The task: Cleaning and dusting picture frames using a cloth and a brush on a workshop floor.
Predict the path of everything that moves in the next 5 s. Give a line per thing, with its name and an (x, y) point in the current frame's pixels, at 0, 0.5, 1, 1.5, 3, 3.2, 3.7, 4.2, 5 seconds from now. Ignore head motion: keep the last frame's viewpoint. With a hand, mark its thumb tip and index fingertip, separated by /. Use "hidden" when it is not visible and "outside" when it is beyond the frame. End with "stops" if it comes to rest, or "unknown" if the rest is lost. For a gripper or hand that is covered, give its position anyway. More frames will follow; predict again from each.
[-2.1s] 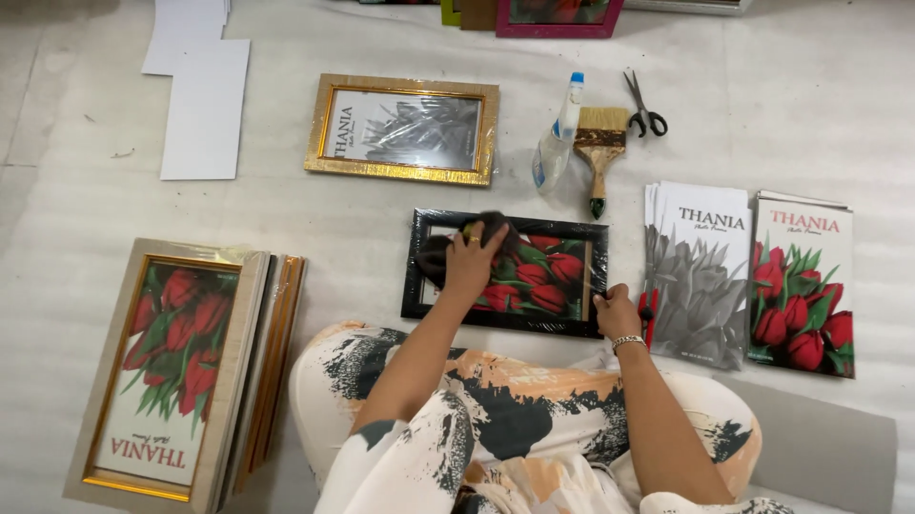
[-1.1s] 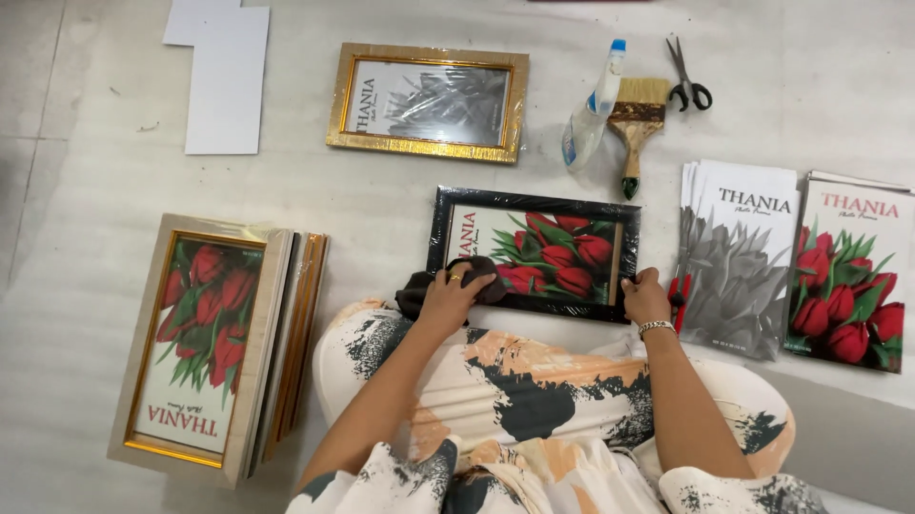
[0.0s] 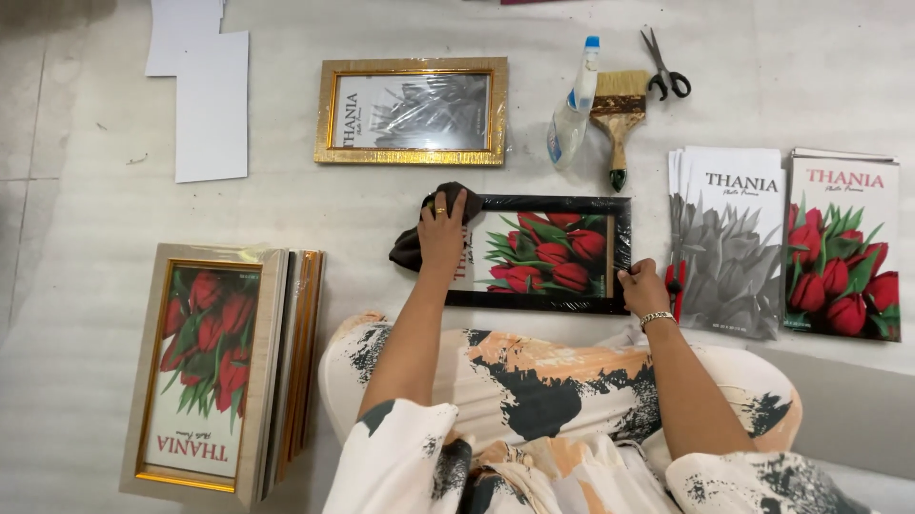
dark cleaning cloth: (433, 228) (440, 258) (491, 287) (507, 251) (527, 246) (430, 230) (568, 227) (588, 274) (412, 279)
left hand: (452, 228)/(464, 193) (455, 260)/(475, 231) (527, 295)/(542, 269) (541, 255)/(561, 229) (566, 247)/(583, 224) (465, 216)/(462, 186) (605, 220)/(595, 188) (628, 283)/(640, 263) (438, 296)/(454, 285)
right hand: (621, 275)/(634, 274) (620, 274)/(632, 274) (620, 272)/(632, 271) (617, 271)/(629, 271) (631, 272)/(626, 268) (631, 274)/(627, 270) (634, 273)/(628, 271) (660, 269)/(657, 270) (624, 272)/(634, 266)

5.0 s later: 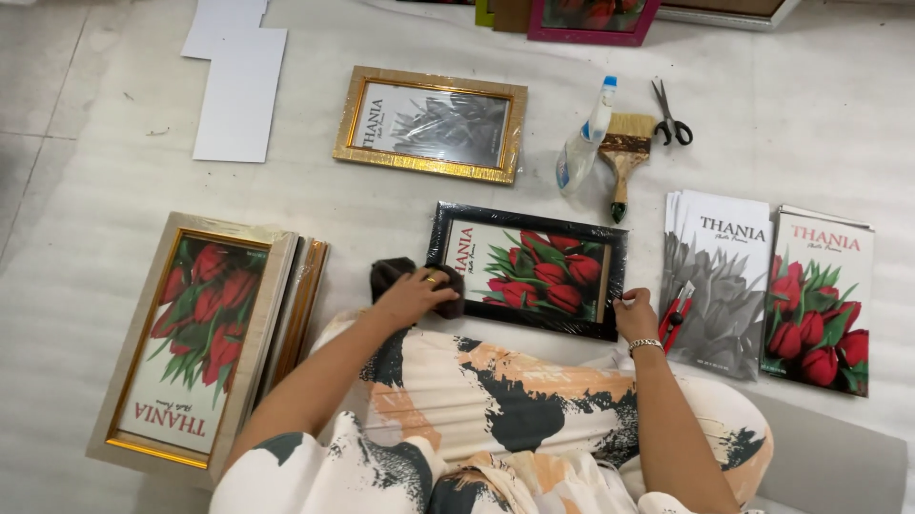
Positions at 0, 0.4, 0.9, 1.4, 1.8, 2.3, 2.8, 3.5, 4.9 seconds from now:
dark cleaning cloth: (412, 284) (412, 245) (410, 246) (412, 257) (468, 233) (582, 246) (436, 238) (586, 249) (515, 298)
left hand: (435, 304)/(452, 295) (442, 248)/(449, 229) (442, 256)/(448, 234) (443, 255)/(449, 229) (513, 236)/(512, 207) (621, 258)/(634, 233) (469, 227)/(470, 201) (622, 270)/(638, 247) (549, 323)/(564, 317)
right hand: (616, 302)/(627, 299) (618, 303)/(629, 301) (617, 302)/(627, 299) (617, 301)/(627, 299) (618, 302)/(628, 299) (616, 301)/(626, 298) (618, 300)/(627, 298) (647, 291)/(635, 293) (661, 279)/(649, 289)

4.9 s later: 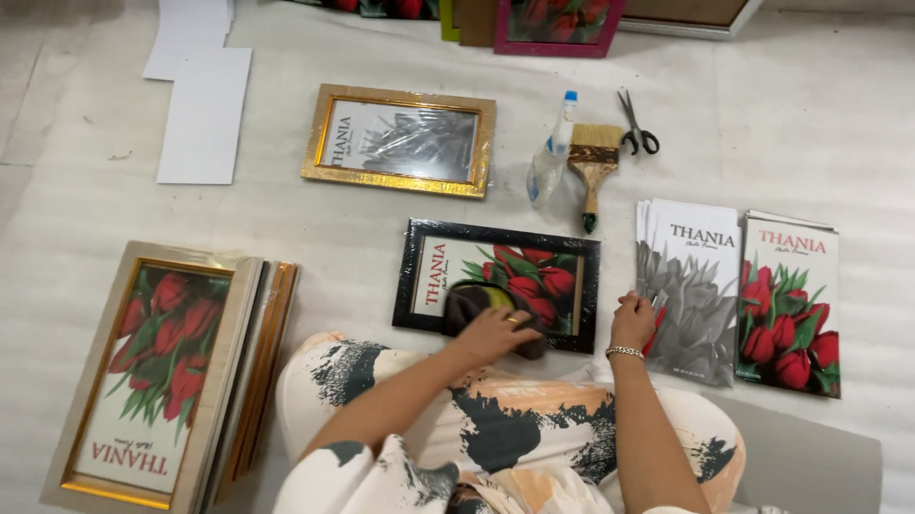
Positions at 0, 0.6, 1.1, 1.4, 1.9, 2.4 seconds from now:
dark cleaning cloth: (488, 314) (429, 308) (523, 320) (415, 303) (361, 282) (362, 284)
left hand: (522, 339)/(536, 332) (461, 329)/(481, 320) (556, 341)/(571, 335) (450, 326)/(463, 306) (396, 274)/(374, 244) (425, 264)/(407, 255)
right hand: (632, 291)/(621, 302) (625, 291)/(615, 301) (622, 295)/(612, 303) (620, 295)/(612, 304) (608, 304)/(619, 303) (599, 299)/(606, 292)

